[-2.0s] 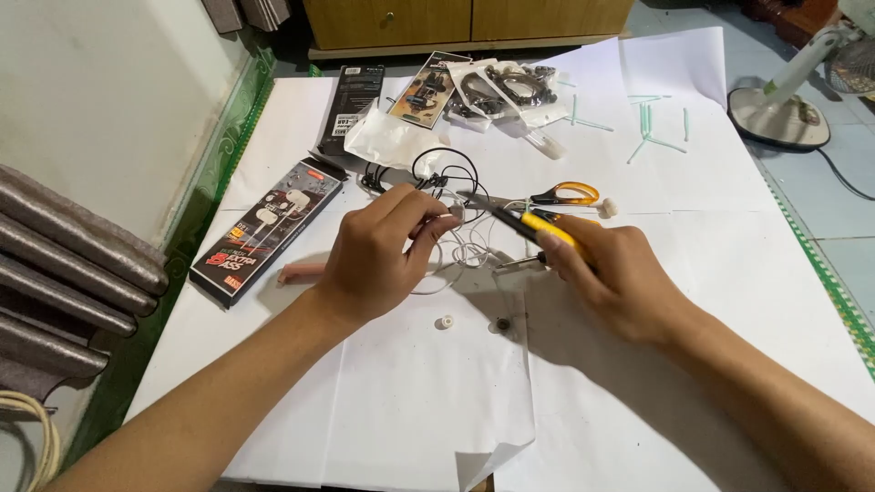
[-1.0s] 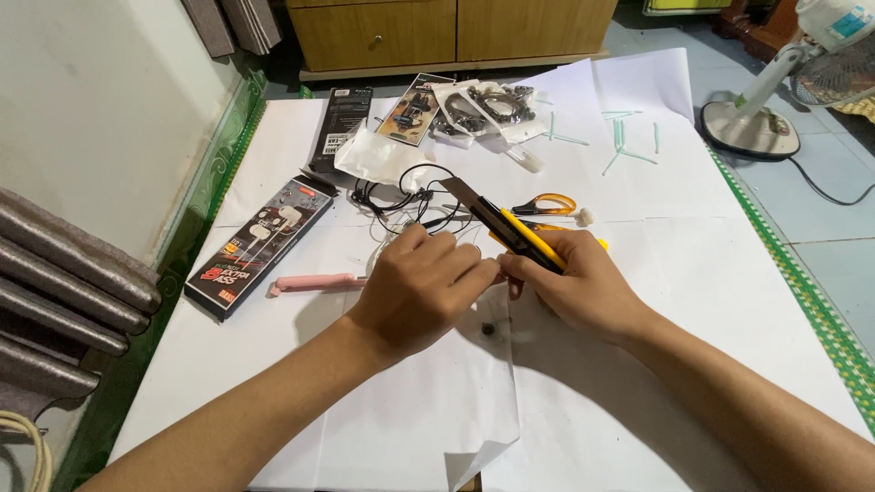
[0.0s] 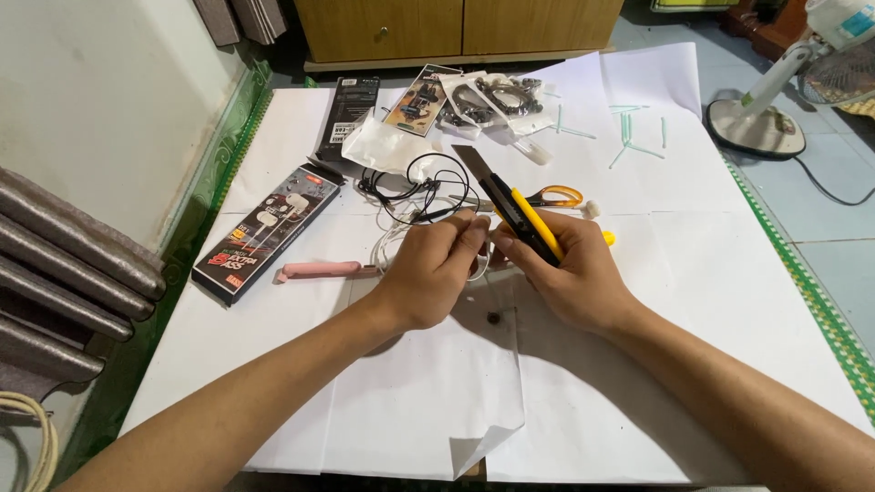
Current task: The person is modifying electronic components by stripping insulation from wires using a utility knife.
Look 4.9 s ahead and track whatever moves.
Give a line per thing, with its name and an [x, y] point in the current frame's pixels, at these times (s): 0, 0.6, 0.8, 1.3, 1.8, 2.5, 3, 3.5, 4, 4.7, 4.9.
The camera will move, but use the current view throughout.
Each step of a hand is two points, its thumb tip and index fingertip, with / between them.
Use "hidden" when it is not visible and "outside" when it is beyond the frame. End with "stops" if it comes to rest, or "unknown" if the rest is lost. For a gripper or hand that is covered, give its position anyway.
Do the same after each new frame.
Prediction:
yellow and black utility knife: [521, 216] [523, 219] [521, 217] [505, 245] [505, 246] [505, 258] [500, 258] [496, 257] [487, 260] [494, 253] [499, 249]
white wired earphones: [480, 256] [476, 254] [460, 249] [456, 250] [459, 250] [453, 254] [450, 253] [451, 253] [454, 250] [461, 245] [460, 246]
left hand: [478, 223]/[478, 263] [471, 217]/[479, 252] [445, 198]/[455, 234] [420, 192]/[437, 220] [423, 194]/[438, 217] [424, 192]/[427, 222] [422, 191]/[429, 221] [422, 190]/[429, 222] [432, 196]/[433, 217] [460, 186]/[445, 209] [457, 183]/[447, 210]
right hand: [498, 240]/[494, 239] [500, 233]/[500, 250] [532, 214]/[521, 267] [519, 242]/[514, 298] [518, 242]/[511, 302] [505, 268]/[516, 308] [504, 272]/[521, 308] [504, 270]/[517, 310] [483, 280]/[506, 316] [493, 258]/[504, 302] [498, 257]/[506, 298]

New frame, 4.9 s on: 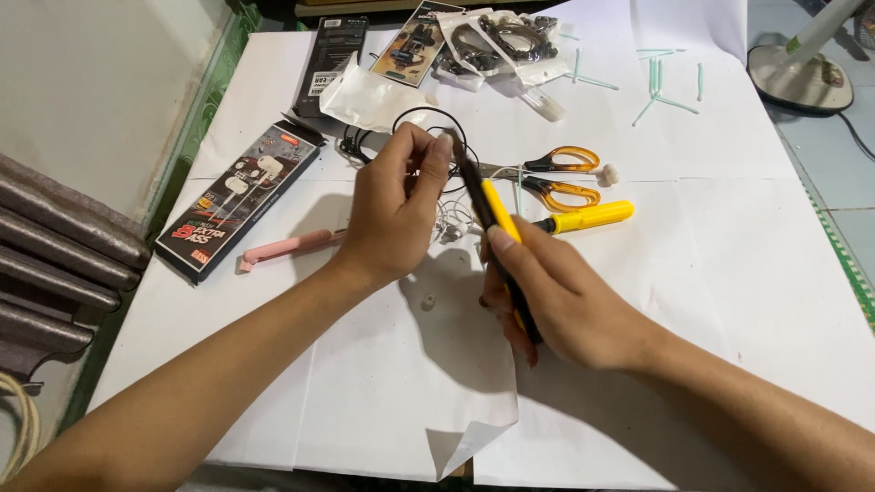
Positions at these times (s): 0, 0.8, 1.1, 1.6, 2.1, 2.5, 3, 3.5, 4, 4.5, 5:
yellow and black utility knife: [498, 223] [594, 161] [616, 143] [639, 131] [553, 184] [541, 190] [706, 102] [602, 144] [541, 191] [547, 181] [541, 194]
white wired earphones: [451, 219] [460, 227] [408, 210] [427, 224] [472, 243] [463, 258] [443, 212] [396, 217] [394, 202] [392, 224] [366, 209]
left hand: [447, 143]/[437, 176] [465, 245]/[455, 220] [401, 154]/[399, 159] [459, 208]/[425, 192] [499, 260]/[462, 258] [491, 273]/[481, 268] [444, 184]/[401, 230] [415, 164]/[408, 168] [498, 297]/[434, 277] [417, 297]/[399, 300] [461, 260]/[462, 244]
right hand: [496, 232]/[503, 280] [554, 180]/[564, 193] [572, 169]/[585, 182] [580, 160]/[609, 172] [492, 250]/[532, 231] [488, 252]/[515, 241] [646, 121]/[662, 132] [539, 201]/[570, 188] [512, 233]/[521, 236] [518, 221]/[532, 231] [511, 243]/[521, 243]

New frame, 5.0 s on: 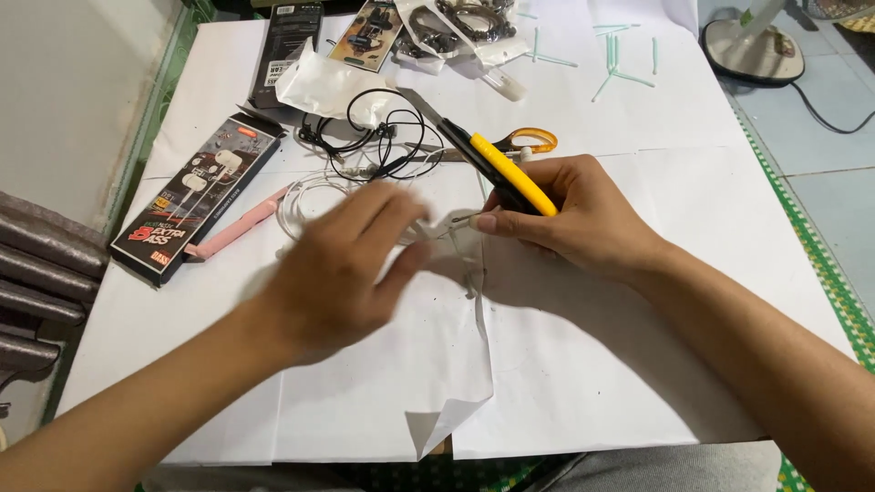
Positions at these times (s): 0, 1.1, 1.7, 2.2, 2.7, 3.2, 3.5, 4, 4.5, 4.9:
yellow and black utility knife: [503, 172] [512, 164] [537, 181] [531, 220] [533, 208] stops
white wired earphones: [328, 198] [341, 216] [330, 201] [326, 209] stops
left hand: [426, 242]/[426, 226] [477, 179]/[492, 219] [450, 156]/[432, 214] [431, 144]/[445, 198] [434, 153]/[415, 197] [429, 159]/[419, 200] [433, 155]/[426, 196] stops
right hand: [477, 222]/[488, 222] [483, 212]/[485, 182] [551, 189]/[557, 233] [540, 242]/[556, 216] [538, 231]/[560, 197] [547, 228]/[557, 199] stops

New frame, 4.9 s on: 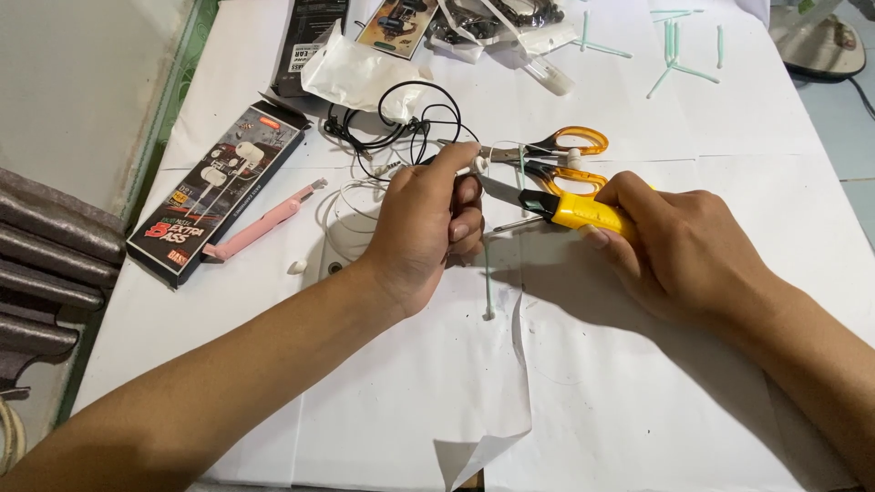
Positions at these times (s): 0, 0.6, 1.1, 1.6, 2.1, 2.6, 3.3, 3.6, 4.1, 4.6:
yellow and black utility knife: [581, 212] [572, 208] [558, 206] [565, 206] [576, 201] [573, 201] [586, 203] [528, 233] stops
left hand: [474, 148]/[458, 202] [468, 141]/[460, 197] [456, 137]/[452, 190] [462, 145]/[449, 198] [467, 136]/[459, 192] [466, 137]/[449, 192] [472, 144]/[484, 217] [494, 155]/[498, 234] [497, 149]/[485, 231] [508, 147]/[471, 228]
right hand: [594, 232]/[603, 212] [583, 229]/[602, 206] [561, 228]/[597, 203] [586, 230]/[590, 219] [604, 202]/[583, 240] [590, 204]/[594, 247] [592, 218]/[608, 189] [532, 213]/[534, 182] [524, 194]/[530, 188] [525, 193]/[538, 200]

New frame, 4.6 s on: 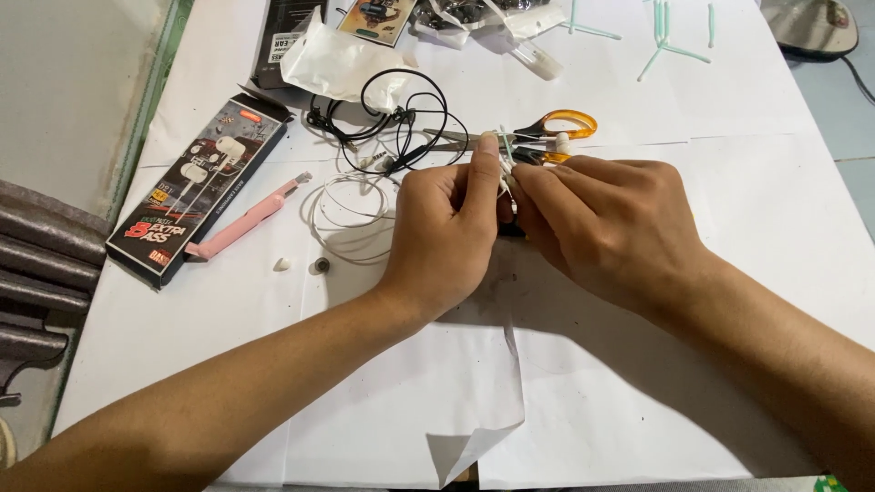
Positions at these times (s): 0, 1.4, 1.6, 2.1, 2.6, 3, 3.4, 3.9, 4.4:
yellow and black utility knife: [514, 231] [590, 234] [589, 232] [573, 223] [576, 210] [556, 208] [545, 201] stops
white wired earphones: [353, 215] [341, 208] [337, 208] [334, 214] [332, 219] [337, 218] stops
left hand: [497, 139]/[462, 224] [450, 135]/[440, 213] [445, 136]/[427, 216] [430, 128]/[432, 212] [457, 150]/[459, 229] [455, 146]/[457, 228] [453, 143]/[454, 229] [452, 143]/[450, 227] [455, 141]/[455, 220]
right hand: [516, 187]/[530, 193] [574, 252]/[572, 221] [563, 255]/[568, 205] [563, 233]/[573, 209] [562, 214]/[555, 172] [546, 217]/[536, 192] [543, 213]/[541, 198] [540, 218]/[552, 217] [539, 214]/[553, 216]

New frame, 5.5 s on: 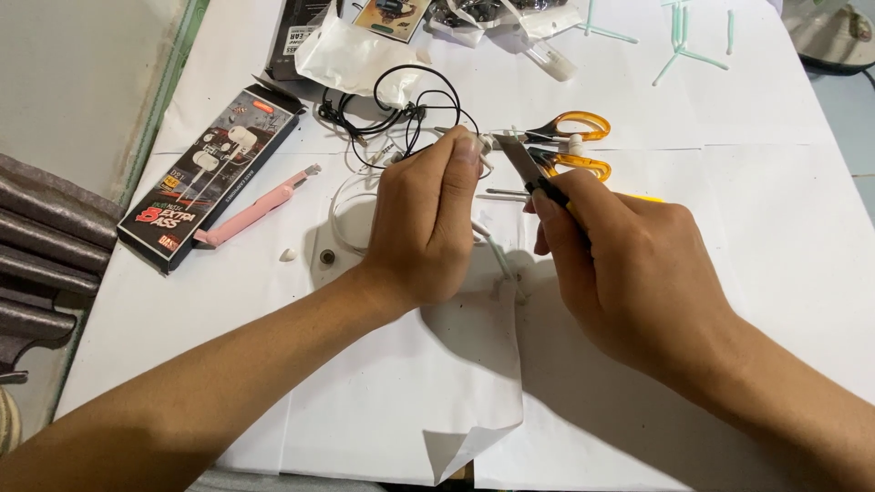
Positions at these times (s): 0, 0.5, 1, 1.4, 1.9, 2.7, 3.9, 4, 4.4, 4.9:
yellow and black utility knife: [556, 197] [542, 195] [537, 188] [533, 188] [532, 186] [532, 185] [538, 201] stops
left hand: [464, 143]/[458, 197] [470, 144]/[460, 198] [485, 155]/[474, 191] [488, 148]/[466, 194] [498, 157]/[473, 199] [496, 154]/[473, 190] [487, 139]/[463, 194] [484, 139]/[461, 191] [490, 153]/[466, 195] [494, 156]/[467, 196]
right hand: [550, 210]/[554, 223] [541, 216]/[561, 226] [539, 213]/[567, 226] [535, 216]/[562, 226] [533, 211]/[562, 226] [543, 218]/[561, 229] [529, 212]/[548, 245] stops

